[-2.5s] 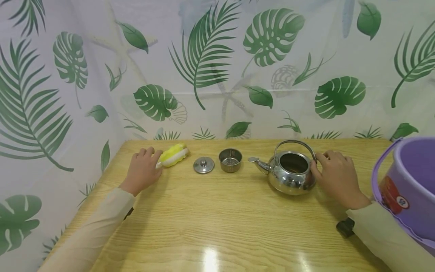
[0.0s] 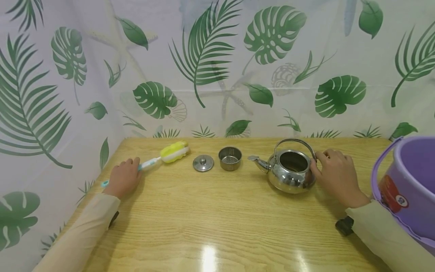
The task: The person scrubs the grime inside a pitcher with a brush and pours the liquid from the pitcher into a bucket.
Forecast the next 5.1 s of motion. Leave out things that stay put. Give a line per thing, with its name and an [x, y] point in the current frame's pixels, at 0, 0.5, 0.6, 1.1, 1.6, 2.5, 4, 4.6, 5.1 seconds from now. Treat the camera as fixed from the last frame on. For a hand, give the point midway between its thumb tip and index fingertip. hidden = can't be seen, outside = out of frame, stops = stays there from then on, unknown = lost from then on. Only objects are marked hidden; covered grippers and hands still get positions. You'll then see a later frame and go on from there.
yellow sponge brush with light blue handle: [150, 162] [150, 159] [150, 159] [150, 156] [150, 153] [148, 142] [237, 130] [257, 141] [258, 142]
left hand: [152, 166] [153, 163] [154, 163] [154, 159] [155, 155] [150, 146] [227, 130] [246, 138] [250, 138]

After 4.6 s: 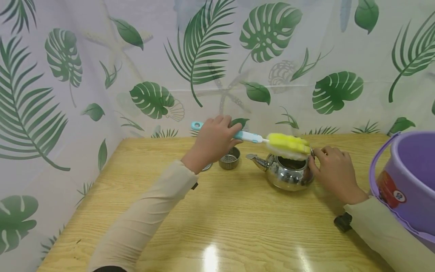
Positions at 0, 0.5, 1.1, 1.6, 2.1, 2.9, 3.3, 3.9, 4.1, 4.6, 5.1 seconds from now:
yellow sponge brush with light blue handle: [253, 138] [254, 139] [262, 134] [275, 131] [274, 131] [280, 138] [280, 140] [275, 140] stops
left hand: [244, 136] [247, 136] [258, 130] [270, 122] [269, 120] [274, 125] [277, 130] [274, 137] stops

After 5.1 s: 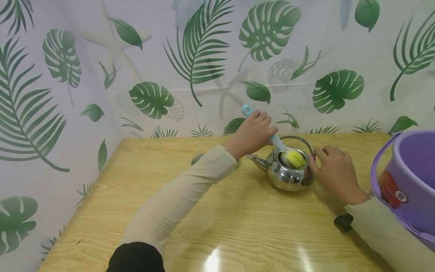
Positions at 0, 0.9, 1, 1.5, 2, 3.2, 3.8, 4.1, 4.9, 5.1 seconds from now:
yellow sponge brush with light blue handle: [275, 141] [284, 140] [285, 140] [283, 140] [281, 140] [278, 141] [279, 142] [280, 143] [287, 139] [289, 139]
left hand: [274, 138] [282, 139] [283, 139] [281, 136] [277, 130] [275, 138] [277, 140] [278, 141] [286, 137] [288, 136]

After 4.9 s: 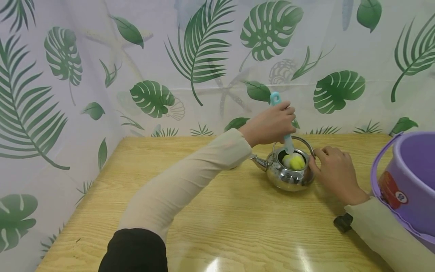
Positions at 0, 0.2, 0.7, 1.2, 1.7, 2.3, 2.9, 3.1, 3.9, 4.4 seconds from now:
left hand: [287, 137] [288, 136] [288, 128] [287, 124] [285, 126] [284, 127] [285, 133] [285, 134] [290, 135] [290, 135]

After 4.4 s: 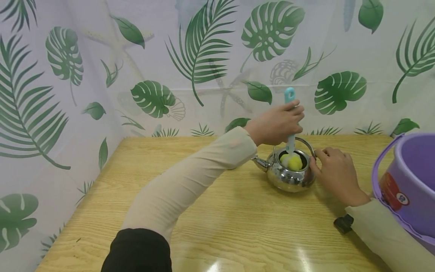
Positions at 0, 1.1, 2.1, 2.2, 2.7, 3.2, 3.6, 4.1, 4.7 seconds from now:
left hand: [291, 135] [289, 128] [291, 129] [291, 129] [291, 131] [290, 136] [289, 137] [285, 133] [284, 129]

